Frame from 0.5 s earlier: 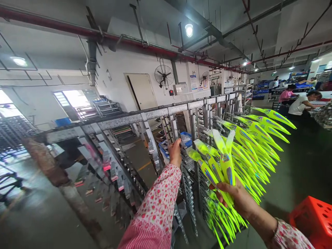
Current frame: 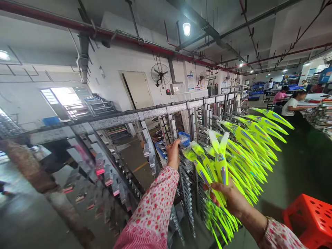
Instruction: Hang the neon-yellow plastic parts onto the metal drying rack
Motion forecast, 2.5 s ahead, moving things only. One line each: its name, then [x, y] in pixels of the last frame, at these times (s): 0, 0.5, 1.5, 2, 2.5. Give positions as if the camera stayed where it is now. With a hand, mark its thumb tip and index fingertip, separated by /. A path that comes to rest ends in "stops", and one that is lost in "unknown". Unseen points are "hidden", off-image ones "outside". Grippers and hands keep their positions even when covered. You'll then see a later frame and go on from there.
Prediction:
bunch of neon-yellow plastic parts: [218, 166] [224, 185] [217, 189] [213, 185] [227, 216]
curved neon-yellow plastic part: hidden [215, 191] [206, 193] [203, 191] [206, 189]
left hand: [180, 139]/[180, 143] [180, 157]/[181, 164] [182, 156]/[182, 162] [184, 155]/[183, 160] [184, 169]/[186, 177]
right hand: [210, 184]/[208, 184] [222, 210]/[230, 218] [210, 205]/[215, 211] [203, 198]/[209, 206] [224, 231]/[225, 237]

